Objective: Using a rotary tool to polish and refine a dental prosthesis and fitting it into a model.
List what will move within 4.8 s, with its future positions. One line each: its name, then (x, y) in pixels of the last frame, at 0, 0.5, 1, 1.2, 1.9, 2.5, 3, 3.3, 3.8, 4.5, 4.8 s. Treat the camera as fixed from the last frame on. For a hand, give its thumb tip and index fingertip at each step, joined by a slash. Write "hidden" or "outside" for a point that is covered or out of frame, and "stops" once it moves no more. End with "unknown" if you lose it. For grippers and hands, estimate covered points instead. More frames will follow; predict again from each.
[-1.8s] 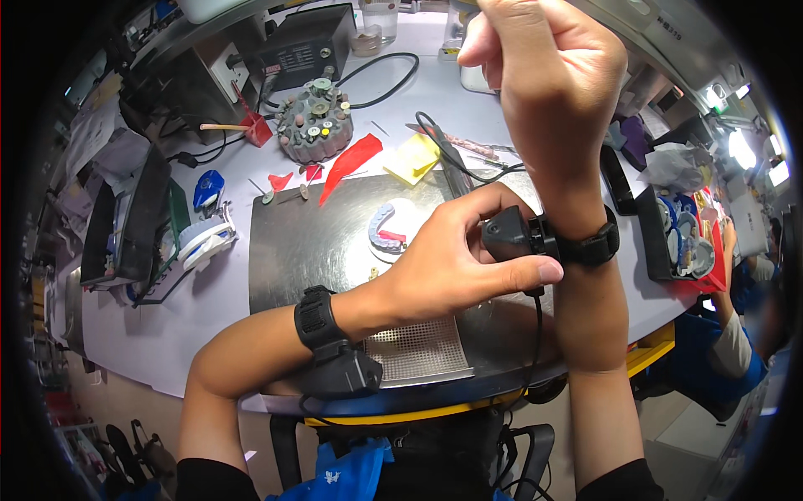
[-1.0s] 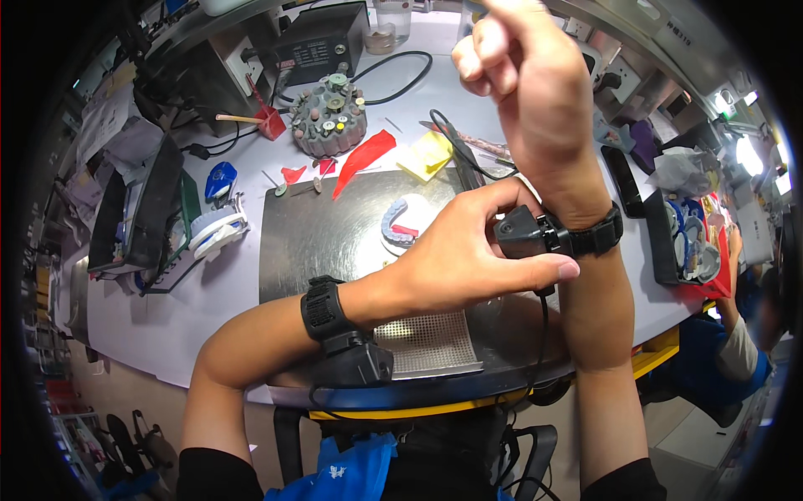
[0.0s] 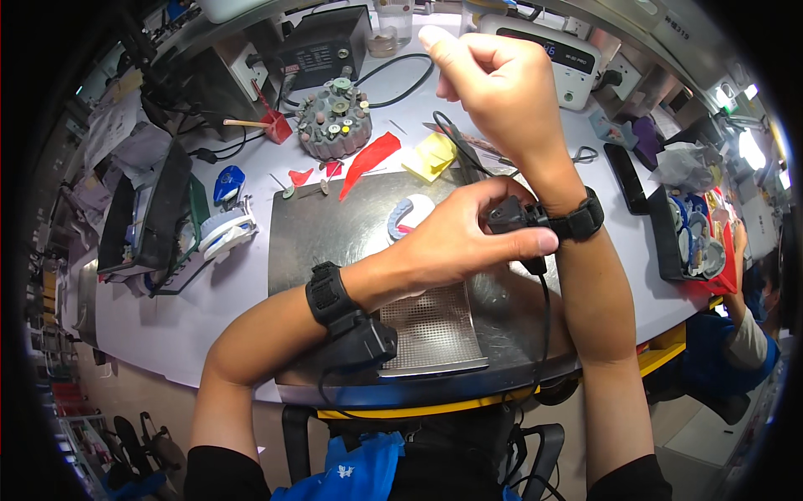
blue dental model on white base: (408, 217) (408, 217) (408, 217) (408, 217) (408, 217) (408, 217) (409, 224) (414, 233) (405, 228) stops
small red articulating paper strip: (405, 229) (405, 229) (405, 229) (405, 229) (405, 229) (405, 229) (417, 225) (423, 223) (395, 199) (409, 247) (409, 244)
small ivory dental prosthesis: (392, 268) (392, 268) (392, 268) (392, 268) (392, 268) (392, 268) (392, 268) (392, 268) (392, 268) (449, 213) (438, 226)
left hand: (551, 233)/(533, 210) (389, 163)/(392, 169) (390, 261)/(396, 254) (401, 246)/(403, 243) (384, 275)/(392, 261) (393, 261)/(389, 250) (415, 216)/(415, 187) (408, 234)/(416, 199) (394, 203)/(399, 187) (393, 236)/(409, 234) (397, 238)/(412, 229)
right hand: (422, 41)/(444, 83) (460, 171)/(468, 169) (446, 211)/(452, 208) (459, 192)/(452, 196) (447, 188)/(435, 192) (444, 217)/(443, 215) (424, 240)/(424, 225) (433, 221)/(432, 217) (433, 241)/(417, 221) (463, 218)/(466, 212) (451, 222)/(457, 218)

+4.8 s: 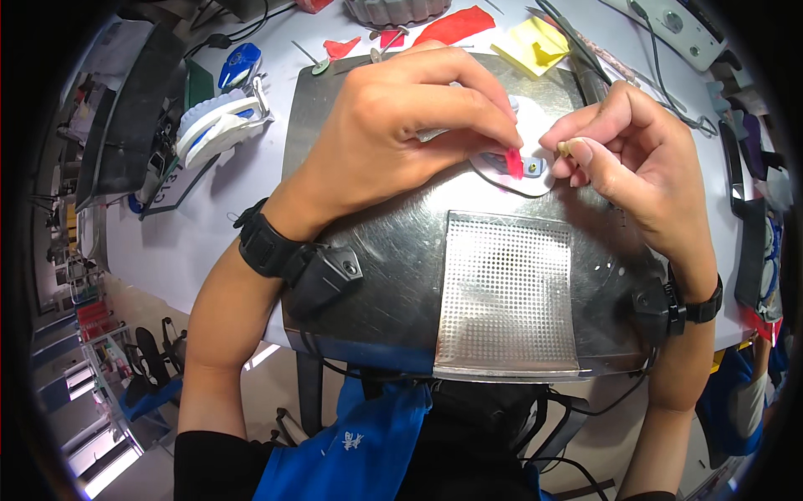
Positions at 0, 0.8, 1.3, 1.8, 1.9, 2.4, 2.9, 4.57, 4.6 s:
blue dental model on white base: (524, 148) (524, 148) (524, 148) (524, 148) (524, 148) (524, 148) (508, 135) (538, 20) (541, 21)
small red articulating paper strip: (514, 163) (504, 143) (498, 132) (495, 133) (498, 130) (512, 132) (504, 129) outside outside
small ivory dental prosthesis: (565, 148) (544, 153) (527, 161) (523, 159) (522, 159) (529, 149) (536, 139) (564, 13) (566, 13)
left hand: (484, 146)/(514, 138) (509, 141)/(514, 126) (510, 144)/(509, 108) (515, 147)/(520, 112) (515, 146)/(521, 110) (515, 144)/(521, 109) (518, 181)/(534, 73) outside outside
right hand: (577, 146)/(582, 143) (564, 166)/(564, 149) (551, 169)/(552, 157) (552, 174)/(548, 157) (552, 171)/(546, 155) (557, 175)/(551, 157) (549, 193)/(546, 137) (538, 55)/(550, 14) (539, 55)/(552, 17)

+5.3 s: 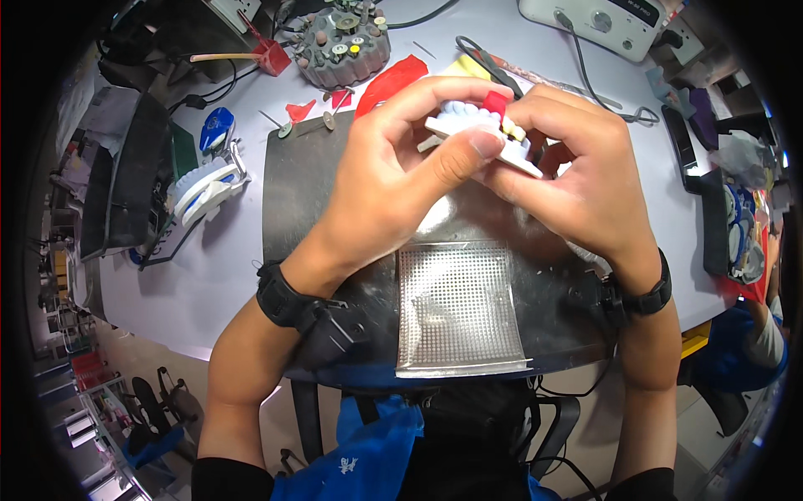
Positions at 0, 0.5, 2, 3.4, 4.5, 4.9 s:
blue dental model on white base: (487, 132) (551, 272) (458, 147) (479, 162) (476, 160) (447, 143)
small red articulating paper strip: (496, 104) hidden (478, 121) (490, 130) (496, 126) (483, 115)
small ivory dental prosthesis: (513, 129) (567, 257) (488, 144) (497, 154) (506, 157) (487, 148)
left hand: (494, 135)/(500, 95) (542, 209)/(570, 214) (473, 154)/(473, 107) (467, 153)/(484, 114) (474, 168)/(484, 105) (462, 168)/(465, 83)
right hand: (491, 168)/(494, 128) (558, 32)/(540, 13) (479, 173)/(489, 137) (494, 179)/(508, 154) (490, 180)/(514, 160) (493, 179)/(493, 143)

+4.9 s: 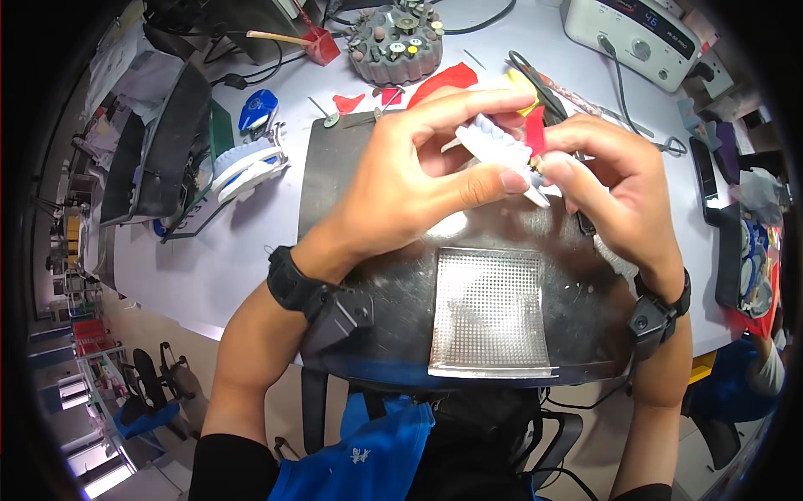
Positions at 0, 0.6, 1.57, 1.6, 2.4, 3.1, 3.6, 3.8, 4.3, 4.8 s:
blue dental model on white base: (502, 153) (507, 175) (502, 170) (496, 165) (498, 173) (498, 188) stops
small red articulating paper strip: (536, 130) (549, 171) (541, 164) (540, 160) (530, 162) (491, 160) stops
small ivory dental prosthesis: (536, 162) (536, 200) hidden hidden hidden (521, 154) (516, 142) (510, 142) (519, 160) (522, 164)
gray corded rotary handpiece: (556, 113) (556, 113) (556, 113) (556, 113) (556, 113) (556, 113) (571, 144) (657, 111) (657, 239) (656, 235)
left hand: (517, 178)/(521, 97) (507, 216)/(539, 115) (505, 202)/(532, 102) (502, 197)/(529, 99) (520, 204)/(523, 142) (503, 173)/(510, 137) (504, 158)/(510, 123) (501, 157)/(506, 123) (510, 176)/(498, 131) (511, 178)/(501, 133)
right hand: (540, 192)/(542, 158) (538, 205)/(541, 186) (528, 199)/(522, 167) (527, 197)/(524, 169) (544, 181)/(545, 165) (539, 169)/(522, 147) (570, 166)/(609, 187) (635, 112)/(633, 136) (623, 214)/(619, 169) (614, 206)/(613, 170)

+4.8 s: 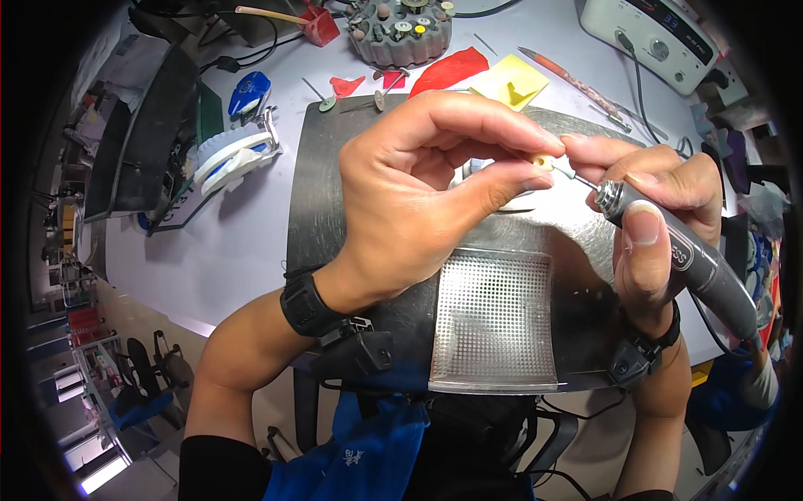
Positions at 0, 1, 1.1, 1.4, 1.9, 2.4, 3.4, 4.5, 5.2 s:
small red articulating paper strip: (503, 154) (503, 154) (503, 154) (503, 154) (503, 154) (503, 154) (503, 154) (565, 132) (551, 172)
small ivory dental prosthesis: (542, 163) hidden hidden hidden (541, 160) (540, 159) (520, 128) (531, 182) (531, 164)
gray corded rotary handpiece: (681, 254) (680, 253) (680, 253) (679, 251) (680, 248) (677, 245) (606, 136) (578, 98) (578, 98)
right hand: (642, 220)/(642, 179) (642, 218)/(640, 178) (641, 217)/(639, 177) (636, 215)/(639, 178) (636, 205)/(639, 171) (632, 202)/(636, 174) (597, 156)/(626, 183) (565, 150)/(555, 127) (545, 177)/(540, 116)

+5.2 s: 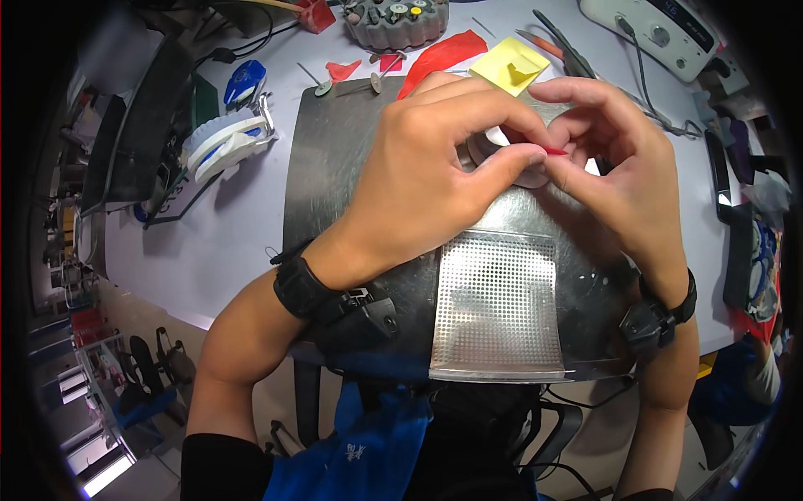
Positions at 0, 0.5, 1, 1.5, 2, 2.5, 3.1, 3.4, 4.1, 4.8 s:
blue dental model on white base: (508, 150) (508, 150) (508, 150) (508, 150) (508, 150) (543, 154) (560, 177) (562, 181) (522, 142) (507, 123)
small red articulating paper strip: (553, 152) (507, 121) (514, 140) (516, 145) (514, 160) (570, 137) (563, 147) (567, 150) (555, 156) (538, 130)
small ivory dental prosthesis: (533, 145) (532, 133) (534, 154) (528, 156) (521, 157) (585, 155) (577, 169) (582, 174) (572, 140) (562, 110)
left hand: (522, 154)/(527, 125) (498, 122)/(491, 102) (508, 151)/(511, 110) (512, 161)/(523, 107) (484, 148)/(504, 93) (561, 185)/(557, 108) (544, 147)/(569, 132) (549, 149)/(571, 136) (548, 177)/(520, 36) (519, 162)/(513, 56)
right hand: (547, 157)/(540, 95) (554, 139)/(551, 122) (557, 160)/(552, 144) (550, 170)/(545, 150) (548, 178)/(546, 156) (551, 181)/(565, 137) (546, 195)/(571, 151) (550, 196)/(581, 165) (564, 179)/(554, 150) (575, 122)/(575, 105)

